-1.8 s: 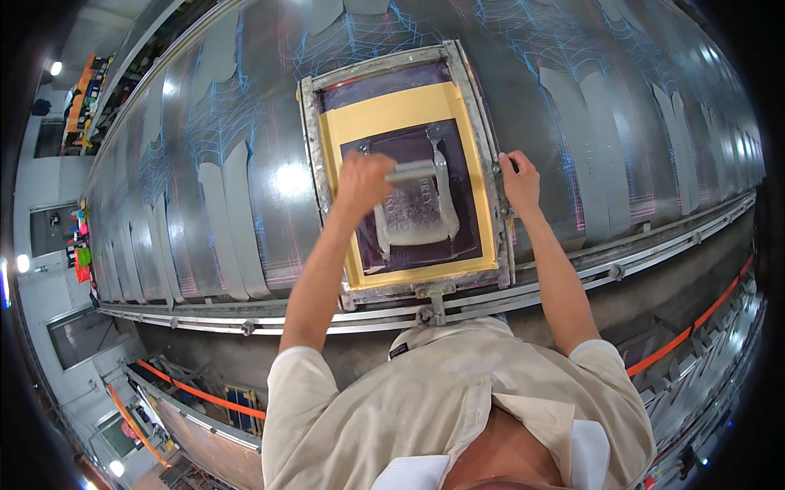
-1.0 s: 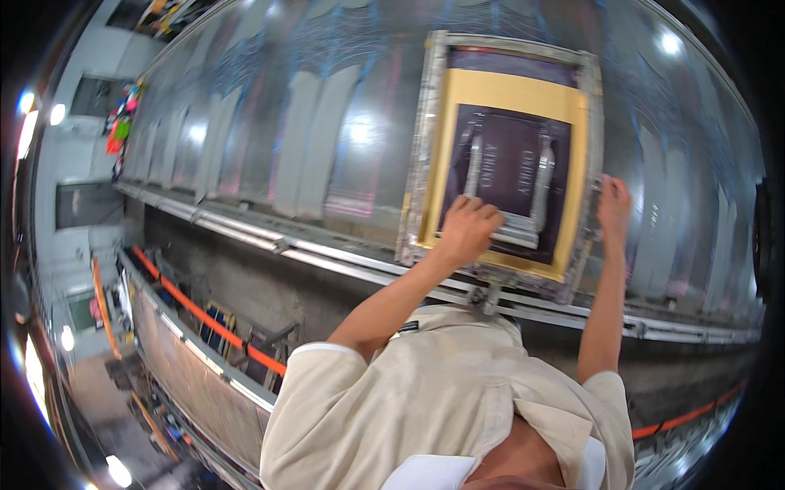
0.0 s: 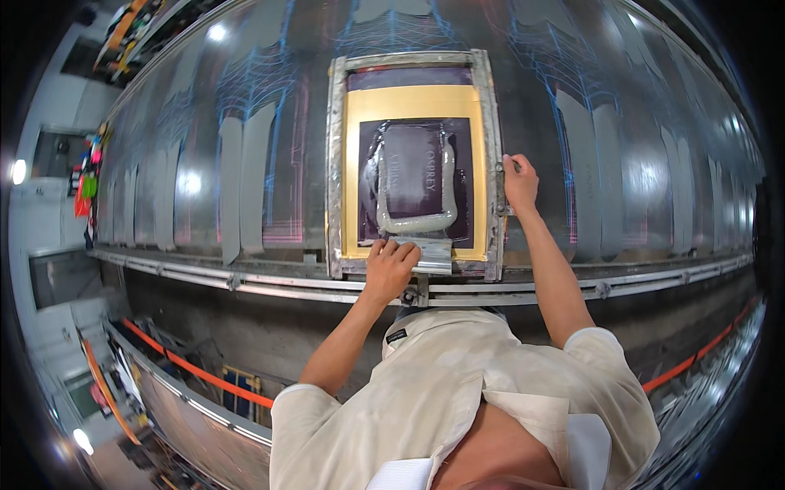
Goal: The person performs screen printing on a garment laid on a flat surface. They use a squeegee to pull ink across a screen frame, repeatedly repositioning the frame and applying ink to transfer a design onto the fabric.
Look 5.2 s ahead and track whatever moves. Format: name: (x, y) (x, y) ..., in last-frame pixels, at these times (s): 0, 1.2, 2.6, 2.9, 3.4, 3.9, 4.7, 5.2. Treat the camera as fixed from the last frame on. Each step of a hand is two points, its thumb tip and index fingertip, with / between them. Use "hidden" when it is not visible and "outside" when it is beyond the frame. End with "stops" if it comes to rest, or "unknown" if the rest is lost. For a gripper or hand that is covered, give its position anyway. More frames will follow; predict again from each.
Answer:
metal screen printing frame with yellow tape: (415, 165) (416, 168) (407, 164) (409, 161) (406, 166) (406, 163) (260, 176) (261, 177)
metal-handled squeegee: (420, 255) (418, 160) (437, 215) (438, 215) (429, 220) (419, 219) (249, 251) (252, 166)
left hand: (405, 263)/(416, 250) (399, 169)/(405, 159) (252, 243)/(255, 218) (250, 236)/(257, 215) (415, 233)/(416, 216) (400, 223)/(401, 216) (244, 259)/(244, 247) (241, 173)/(244, 163)
right hand: (505, 157)/(508, 162) (508, 162)/(511, 169) (469, 228)/(463, 205) (473, 227)/(466, 205) (504, 166)/(512, 158) (508, 138)/(516, 147) (317, 160)/(327, 165) (319, 164)/(328, 169)

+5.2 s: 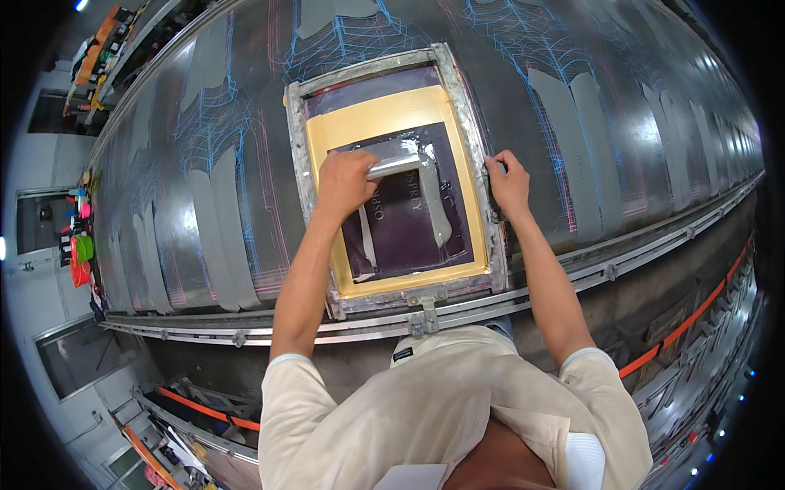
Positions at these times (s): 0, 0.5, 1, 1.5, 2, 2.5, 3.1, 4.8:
metal screen printing frame with yellow tape: (395, 181) (397, 179) (394, 184) (391, 189) (247, 210) (248, 219) (248, 225) (239, 220)
metal-handled squeegee: (389, 167) (411, 240) (397, 177) (406, 254) (249, 274) (248, 303) (229, 210) (221, 293)
left hand: (371, 179)/(376, 164) (385, 243)/(397, 230) (377, 189)/(385, 179) (390, 269)/(394, 248) (247, 285)/(240, 273) (241, 312)/(242, 299) (221, 213)/(221, 207) (208, 305)/(212, 287)
right hand: (488, 158)/(495, 163) (491, 158)/(498, 164) (493, 157)/(499, 165) (493, 143)/(495, 149) (297, 194)/(305, 194) (293, 197)/(302, 197) (300, 200)/(310, 204) (519, 297)/(522, 292)

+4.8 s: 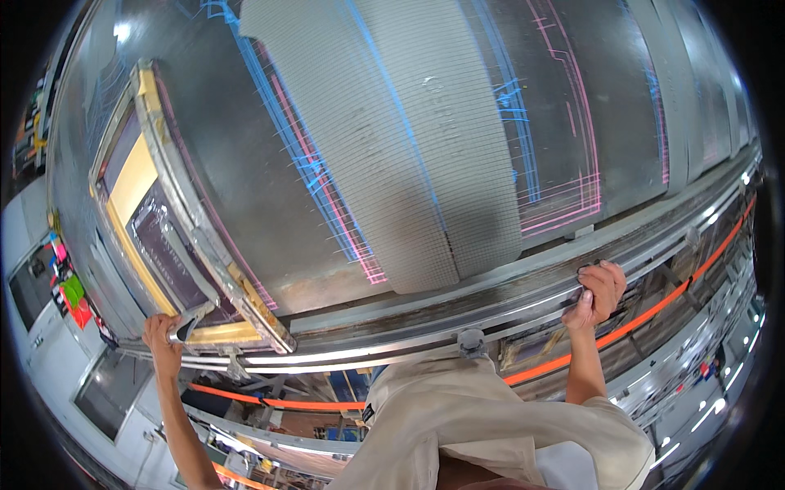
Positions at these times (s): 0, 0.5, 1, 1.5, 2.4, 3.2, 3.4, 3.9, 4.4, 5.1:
metal-handled squeegee: (186, 321) (192, 324) (202, 317) (192, 275) (197, 300) (201, 299) (201, 300) (205, 295) stops
left hand: (178, 340)/(174, 320) (185, 339)/(179, 321) (191, 336)/(188, 319) (181, 267)/(189, 268) (190, 319)/(182, 307) (193, 315)/(184, 301) (193, 315)/(185, 302) (196, 311)/(188, 299) stops
right hand: (582, 289)/(581, 276) (579, 286)/(581, 274) (587, 252)/(588, 251) (336, 302)/(343, 296) (546, 254)/(551, 253) (541, 266)/(543, 265) (539, 263)/(543, 262) (538, 258)/(542, 256) stops

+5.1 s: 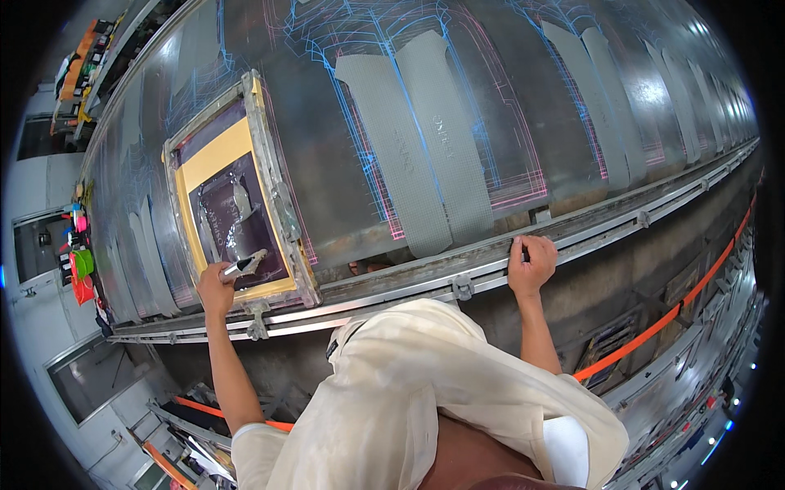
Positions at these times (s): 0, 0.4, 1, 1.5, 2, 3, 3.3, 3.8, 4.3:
metal screen printing frame with yellow tape: (235, 202) (235, 202) (237, 206) (243, 210) (243, 210) (243, 210) (243, 210) (267, 186) (250, 197)
metal-handled squeegee: (242, 267) (243, 268) (238, 276) (245, 211) (212, 194) (225, 186) (247, 270) (247, 268) (249, 278)
left hand: (229, 279)/(226, 267) (231, 280)/(227, 267) (220, 281)/(227, 268) (233, 207)/(242, 202) (210, 203)/(204, 198) (220, 198)/(216, 195) (241, 280)/(236, 267) (240, 277)/(237, 267) (243, 292)/(239, 281)
right hand: (517, 240)/(520, 240) (520, 239)/(523, 240) (471, 227)/(474, 230) (281, 209)/(286, 204) (215, 204)/(217, 184) (235, 186)/(239, 177) (251, 267)/(251, 246) (307, 149)/(316, 160) (307, 171)/(314, 177)

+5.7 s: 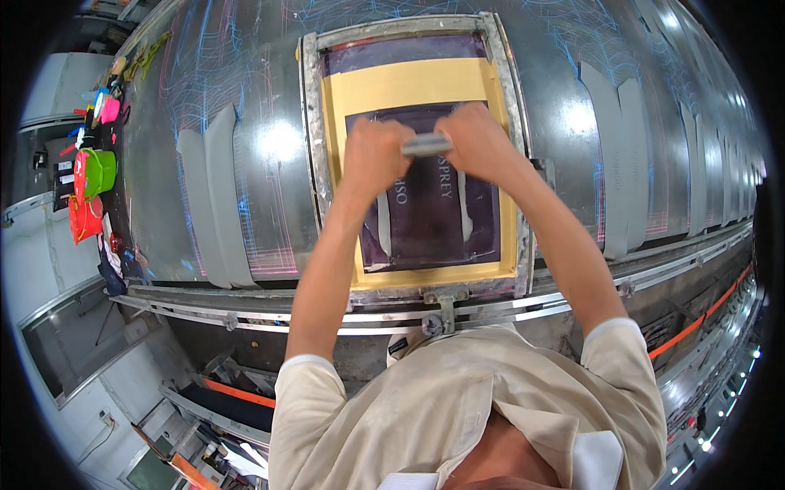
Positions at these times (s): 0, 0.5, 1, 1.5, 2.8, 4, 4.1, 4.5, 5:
metal screen printing frame with yellow tape: (417, 159) (417, 159) (417, 159) (434, 141) (262, 186) (257, 191) (258, 189) (255, 192) (250, 192)
metal-handled squeegee: (423, 146) (418, 116) (438, 239) (445, 236) (240, 281) (243, 263) (231, 247) (225, 238) (200, 179)
left hand: (408, 151)/(408, 143) (401, 126)/(400, 118) (412, 246)/(422, 234) (421, 240)/(429, 232) (231, 288)/(230, 279) (238, 275)/(231, 262) (227, 267)/(219, 257) (230, 257)/(224, 256) (202, 193)/(195, 193)
right hand: (448, 150)/(450, 141) (440, 126)/(446, 116) (455, 248)/(455, 228) (546, 135)/(551, 141) (305, 173)/(315, 172) (311, 176)/(324, 177) (312, 176)/(326, 177) (309, 175)/(323, 174) (308, 177)/(320, 175)

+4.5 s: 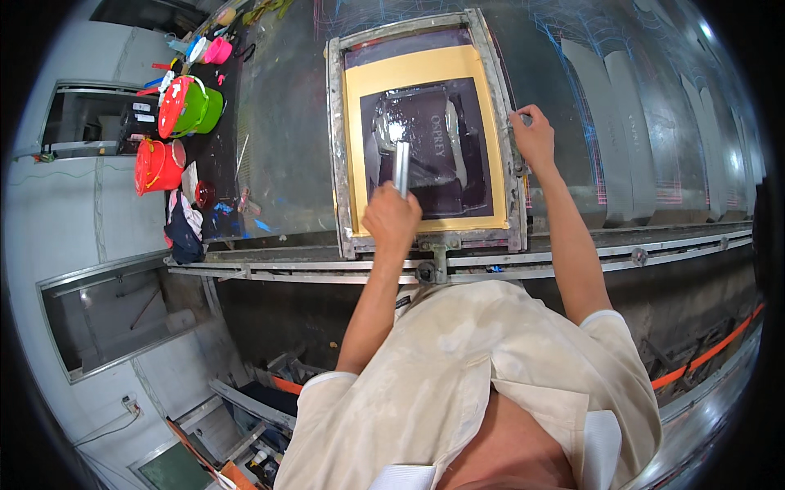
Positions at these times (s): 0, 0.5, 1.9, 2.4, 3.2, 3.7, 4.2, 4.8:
metal screen printing frame with yellow tape: (423, 135) (423, 131) (415, 133) (415, 133) (423, 127) (425, 128) (422, 131) (437, 114)
metal-handled squeegee: (401, 171) (368, 106) (426, 141) (430, 186) (427, 215) (417, 100) (426, 214) (374, 177)
left hand: (406, 194)/(393, 195) (370, 121)/(354, 123) (408, 148)/(409, 138) (409, 189)/(416, 175) (405, 225)/(412, 210) (400, 110)/(393, 105) (412, 227)/(413, 211) (353, 172)/(363, 168)
right hand: (512, 113)/(519, 116) (513, 113)/(518, 116) (450, 146)/(444, 134) (444, 197)/(444, 177) (524, 103)/(528, 112) (525, 106)/(530, 119) (521, 107)/(527, 116) (554, 102)/(554, 113)

